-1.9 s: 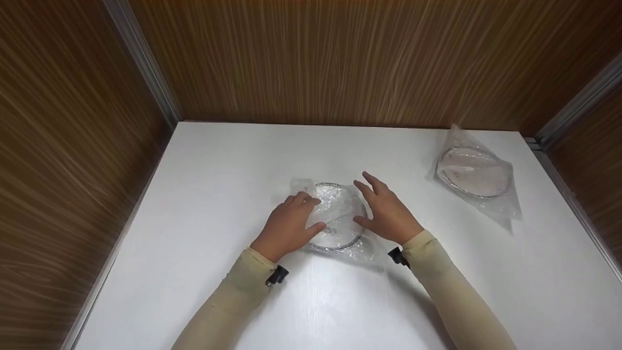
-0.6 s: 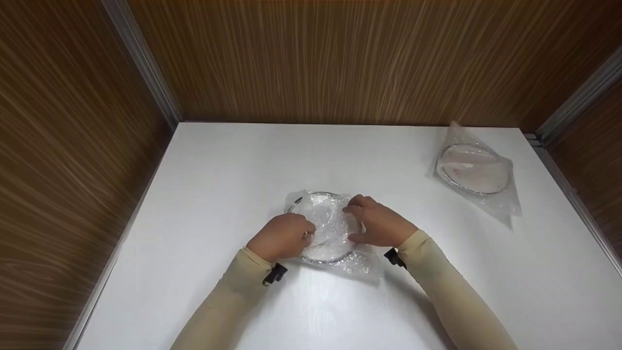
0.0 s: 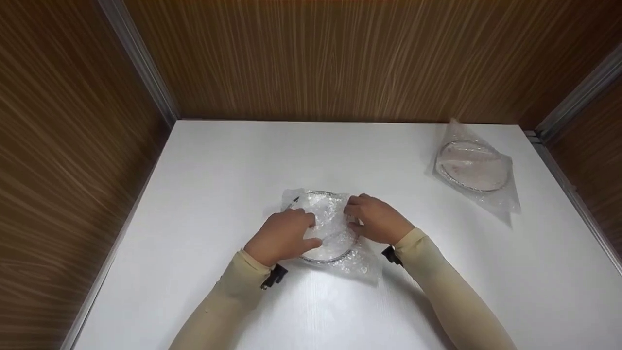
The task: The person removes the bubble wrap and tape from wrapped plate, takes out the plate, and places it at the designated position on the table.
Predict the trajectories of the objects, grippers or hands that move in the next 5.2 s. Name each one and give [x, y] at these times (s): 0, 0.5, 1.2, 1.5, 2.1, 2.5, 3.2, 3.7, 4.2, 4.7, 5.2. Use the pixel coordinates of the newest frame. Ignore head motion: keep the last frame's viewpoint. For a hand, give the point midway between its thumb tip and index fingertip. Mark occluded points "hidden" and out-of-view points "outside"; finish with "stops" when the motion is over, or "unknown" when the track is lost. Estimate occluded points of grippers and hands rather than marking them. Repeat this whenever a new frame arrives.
left hand: [322, 234] [343, 224] [357, 223] [354, 225] [353, 223] [354, 221] [353, 221] [352, 224] stops

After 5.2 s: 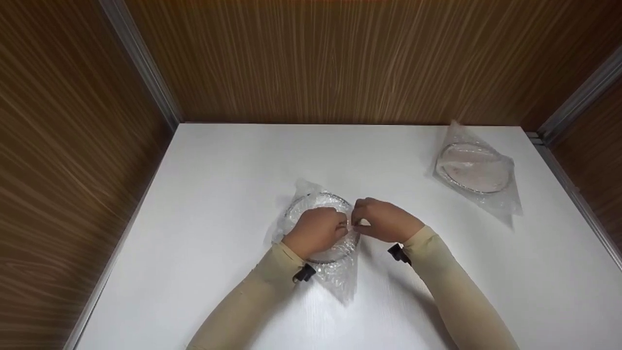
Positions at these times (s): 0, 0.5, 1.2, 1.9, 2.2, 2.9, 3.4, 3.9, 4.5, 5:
left hand: [350, 228] [346, 228] [346, 227] [346, 227] [342, 225] [346, 218] [343, 210] [335, 189] [328, 191] [327, 188]
right hand: [360, 228] [363, 228] [364, 230] [364, 228] [366, 224] [360, 225] [352, 215] [351, 195] [338, 236] [334, 248]

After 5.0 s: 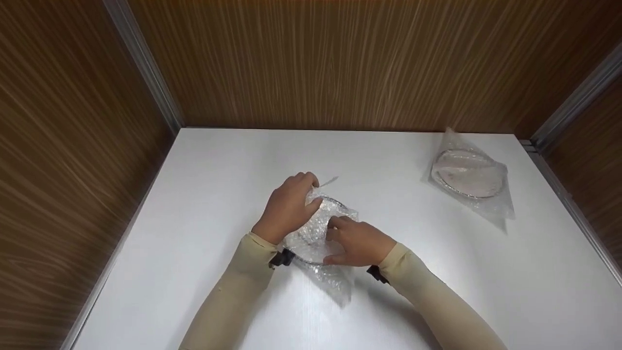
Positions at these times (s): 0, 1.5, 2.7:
left hand: [324, 191] [283, 163] [264, 171]

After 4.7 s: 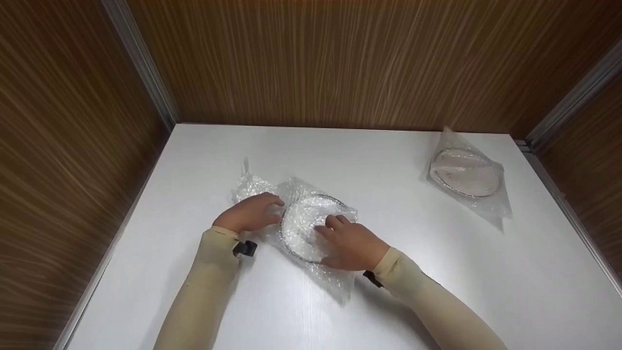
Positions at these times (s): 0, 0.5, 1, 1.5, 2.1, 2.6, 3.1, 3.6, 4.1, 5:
left hand: [287, 209] [276, 205] [273, 208] [272, 210] [271, 215] [276, 210] [296, 215] [294, 215] [290, 224] [285, 228]
right hand: [324, 244] [330, 248] [331, 249] [332, 249] [331, 251] [331, 252] [328, 254] [328, 252] [331, 249] [344, 246]

